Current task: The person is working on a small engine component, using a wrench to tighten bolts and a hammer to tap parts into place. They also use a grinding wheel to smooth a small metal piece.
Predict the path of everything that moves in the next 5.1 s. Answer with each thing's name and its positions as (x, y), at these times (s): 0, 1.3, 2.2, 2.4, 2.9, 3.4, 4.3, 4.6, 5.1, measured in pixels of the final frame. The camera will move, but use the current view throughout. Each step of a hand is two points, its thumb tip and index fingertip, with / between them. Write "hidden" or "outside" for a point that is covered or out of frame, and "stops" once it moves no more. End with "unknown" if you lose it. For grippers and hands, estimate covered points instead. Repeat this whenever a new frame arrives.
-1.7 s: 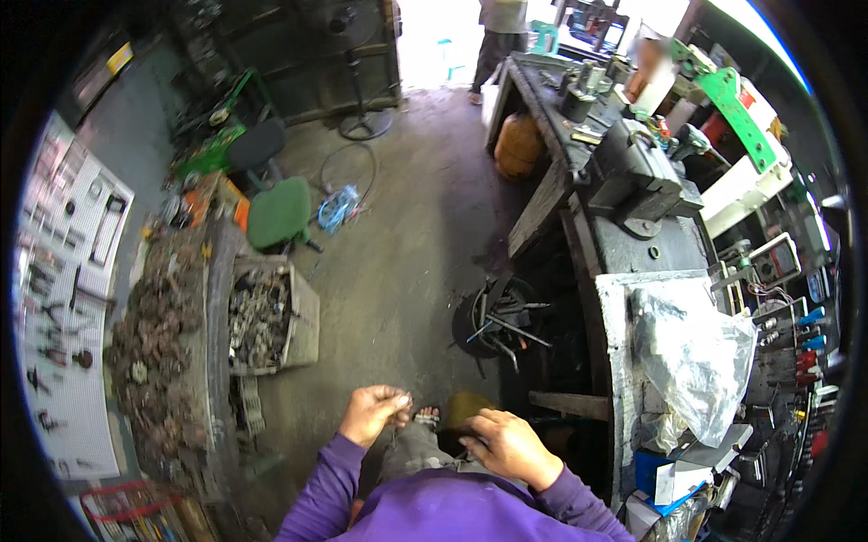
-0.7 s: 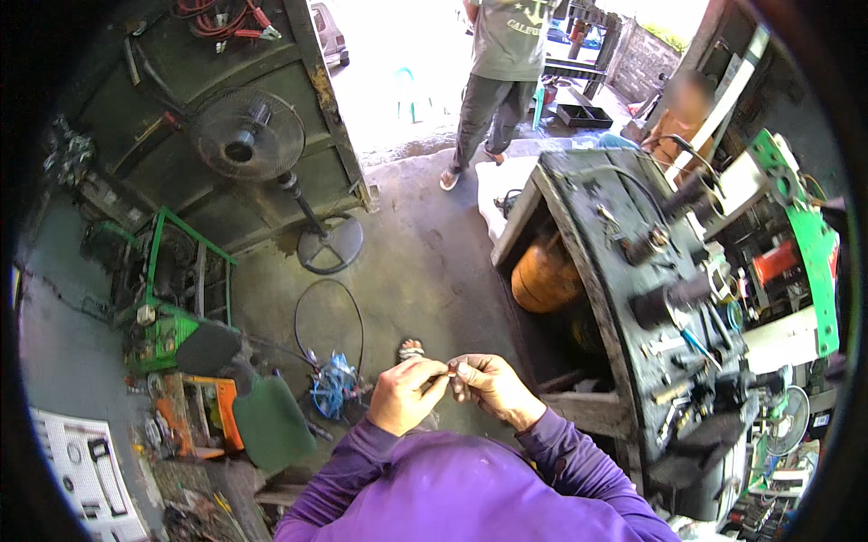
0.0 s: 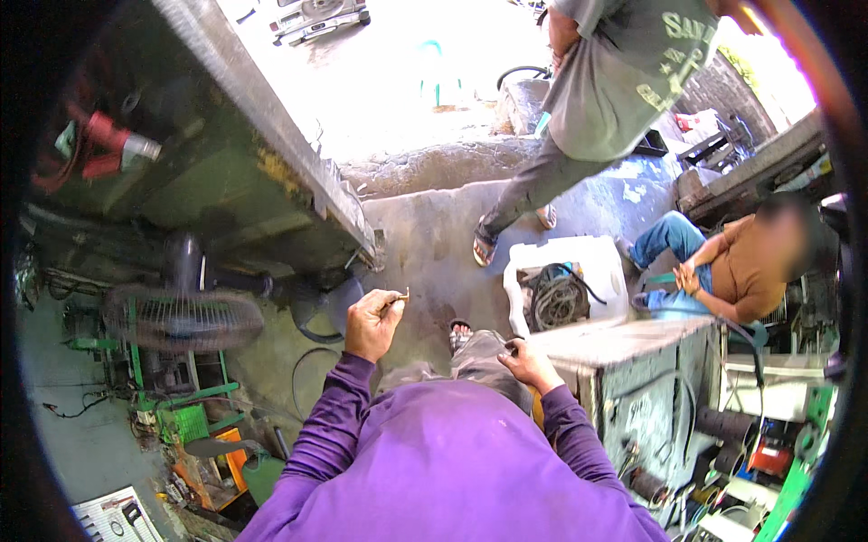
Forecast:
small L-shaped copper contact: (403, 295) (378, 115) (577, 80) (603, 81) (662, 106) (693, 108) (724, 111) (726, 117) (726, 122)
left hand: (400, 302)/(400, 297) (376, 110)/(376, 113) (566, 70)/(563, 70) (604, 82)/(602, 83) (662, 105)/(660, 105) (692, 106)/(691, 108) (723, 111)/(724, 109) (725, 116)/(726, 115) (724, 119)/(725, 119)
right hand: (497, 355)/(509, 345) (502, 119)/(505, 127) (589, 147)/(587, 154) (607, 152)/(606, 159) (678, 128)/(679, 133) (703, 138)/(703, 142) (727, 140)/(730, 144) (727, 126)/(726, 127) (726, 123)/(724, 123)

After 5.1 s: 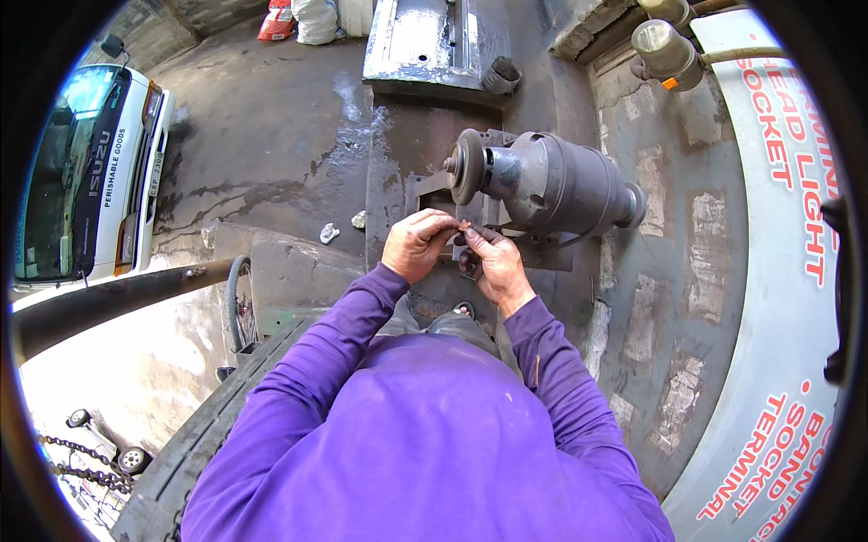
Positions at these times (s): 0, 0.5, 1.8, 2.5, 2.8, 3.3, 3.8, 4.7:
small L-shaped copper contact: (462, 225) (461, 212) (460, 218) (468, 214) (467, 213) (452, 243) (501, 364) (539, 468)
left hand: (450, 231)/(453, 223) (453, 219)/(451, 210) (453, 228)/(450, 219) (459, 220)/(458, 211) (459, 219)/(457, 211) (445, 249)/(444, 240) (471, 307)/(470, 302) (541, 467)/(538, 468)
right hand: (471, 230)/(460, 228) (469, 217)/(460, 215) (470, 219)/(462, 218) (478, 218)/(468, 214) (477, 214)/(468, 212) (471, 245)/(460, 248) (493, 282)/(491, 282) (429, 466)/(423, 462)

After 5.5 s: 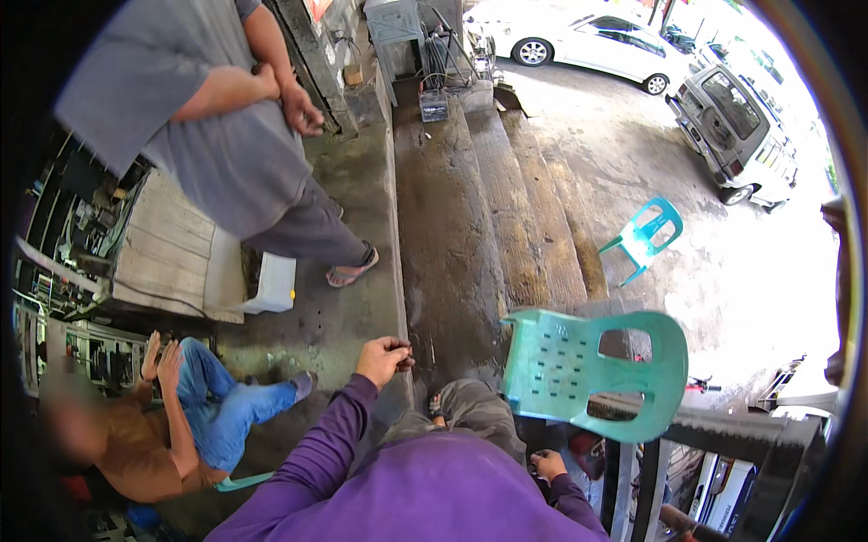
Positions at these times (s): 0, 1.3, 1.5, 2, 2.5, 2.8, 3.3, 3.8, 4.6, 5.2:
small L-shaped copper contact: (408, 351) hidden hidden hidden (249, 131) (203, 138) (134, 174) hidden hidden hidden
dark sheet of sandpaper: hidden hidden hidden hidden hidden hidden (85, 252) (85, 252) (81, 214) (83, 215)
left hand: (405, 350)/(408, 347) (371, 115)/(371, 118) (350, 116)/(351, 121) (302, 141)/(305, 144) (246, 132)/(249, 133) (201, 138)/(203, 139) (132, 176)/(133, 177) (119, 203)/(120, 207) (95, 202)/(81, 217) (92, 207)/(83, 218)
right hand: (531, 456)/(532, 457) (480, 118)/(484, 121) (414, 99)/(417, 99) (302, 120)/(304, 123) (272, 118)/(278, 119) (221, 133)/(225, 134) (149, 170)/(151, 172) (107, 216)/(107, 219) (83, 202)/(78, 209) (84, 205)/(83, 210)

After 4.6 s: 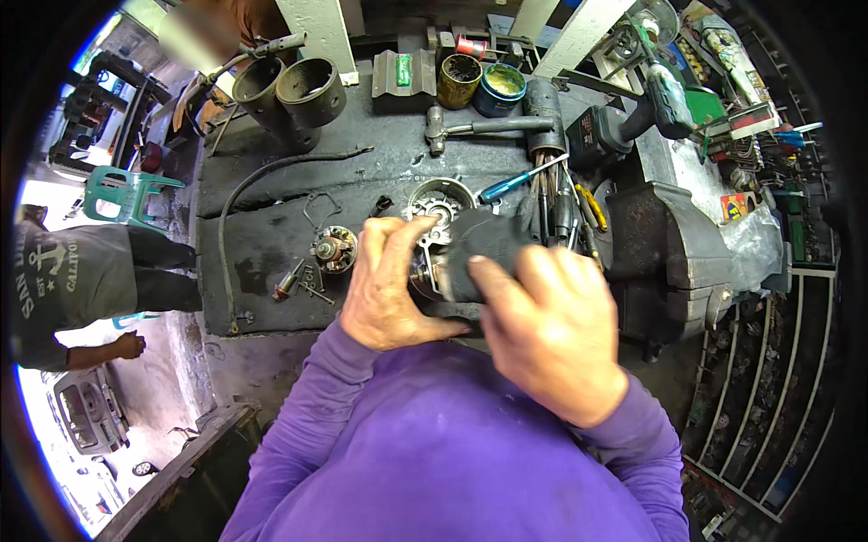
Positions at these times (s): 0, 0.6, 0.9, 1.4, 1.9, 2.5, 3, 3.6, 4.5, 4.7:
silver starter motor housing: (438, 233) (458, 234) (453, 231) (454, 234) (448, 236) (452, 247) stops
dark sheet of sandpaper: (481, 247) (499, 254) (492, 244) (481, 255) (466, 264) (585, 194) stops
small square insulator plate: (487, 251) (487, 251) (487, 251) (487, 251) (487, 251) (487, 251) (480, 248) (486, 271) (498, 316) (497, 322)
left hand: (453, 314)/(432, 219) (476, 300)/(460, 232) (465, 271)/(456, 231) (472, 300)/(452, 232) (465, 294)/(442, 232) (396, 315)/(393, 316) (420, 327)/(410, 326) (452, 331)/(443, 331) (484, 317)/(482, 321) (481, 324)/(479, 325)
right hand: (499, 305)/(498, 259) (475, 288)/(497, 271) (455, 286)/(475, 259) (469, 299)/(492, 277) (479, 298)/(496, 273) (536, 259)/(541, 242) (478, 252)/(477, 236) (477, 266)/(483, 256) (496, 320)/(486, 306) (496, 320)/(486, 308)

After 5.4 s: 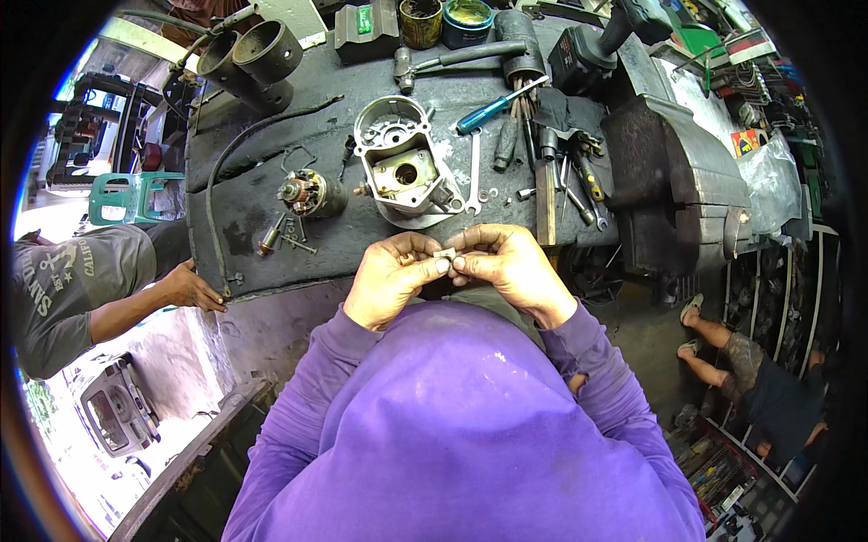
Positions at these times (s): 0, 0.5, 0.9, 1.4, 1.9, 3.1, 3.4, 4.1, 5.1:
small L-shaped copper contact: (439, 256) (439, 250) (438, 243) (441, 241) (443, 244) (421, 194) (413, 177) (410, 171) (397, 175)
small square insulator plate: (446, 253) (442, 249) (442, 241) (445, 239) (445, 240) hidden hidden (428, 156) hidden
left hand: (441, 263)/(441, 253) (437, 253)/(437, 240) (443, 245)/(442, 229) (444, 244)/(441, 231) (448, 253)/(444, 235) (404, 205)/(412, 184) (415, 181)/(416, 163) (411, 178)/(402, 159) (402, 191)/(390, 167)
right hand: (455, 262)/(445, 249) (451, 255)/(444, 239) (453, 250)/(445, 230) (459, 244)/(453, 220) (458, 244)/(454, 236) (459, 162)/(465, 128) (524, 173)/(527, 154) (506, 180)/(505, 166) (449, 197)/(443, 183)

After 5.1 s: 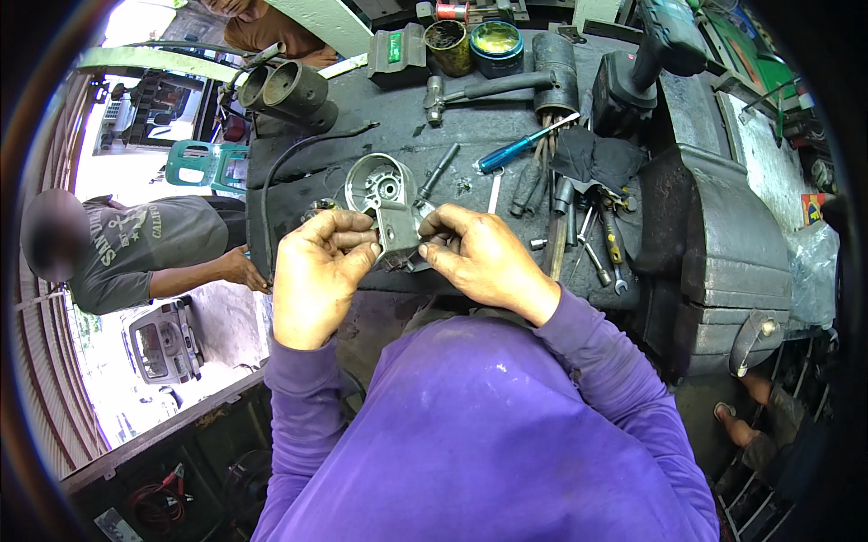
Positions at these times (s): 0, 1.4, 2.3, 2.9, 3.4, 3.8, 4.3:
small L-shaped copper contact: (373, 232) hidden (393, 235) (390, 239) (387, 243) (401, 237) (374, 252)
silver starter motor housing: (388, 215) (375, 211) (377, 212) (366, 206) (368, 210) (376, 207) (352, 216)
small square insulator plate: hidden hidden hidden (400, 231) (400, 238) (412, 235) (423, 239)
left hand: (372, 249)/(370, 223) (387, 244)/(392, 224) (385, 237)/(389, 221) (388, 232)/(386, 215) (371, 244)/(382, 221) (387, 245)/(396, 229) (362, 257)/(363, 241)
right hand: (428, 251)/(430, 234) (464, 239)/(462, 218) (411, 249)/(423, 230) (407, 241)/(417, 247) (410, 250)/(417, 248) (417, 248)/(426, 249) (425, 246)/(439, 249)

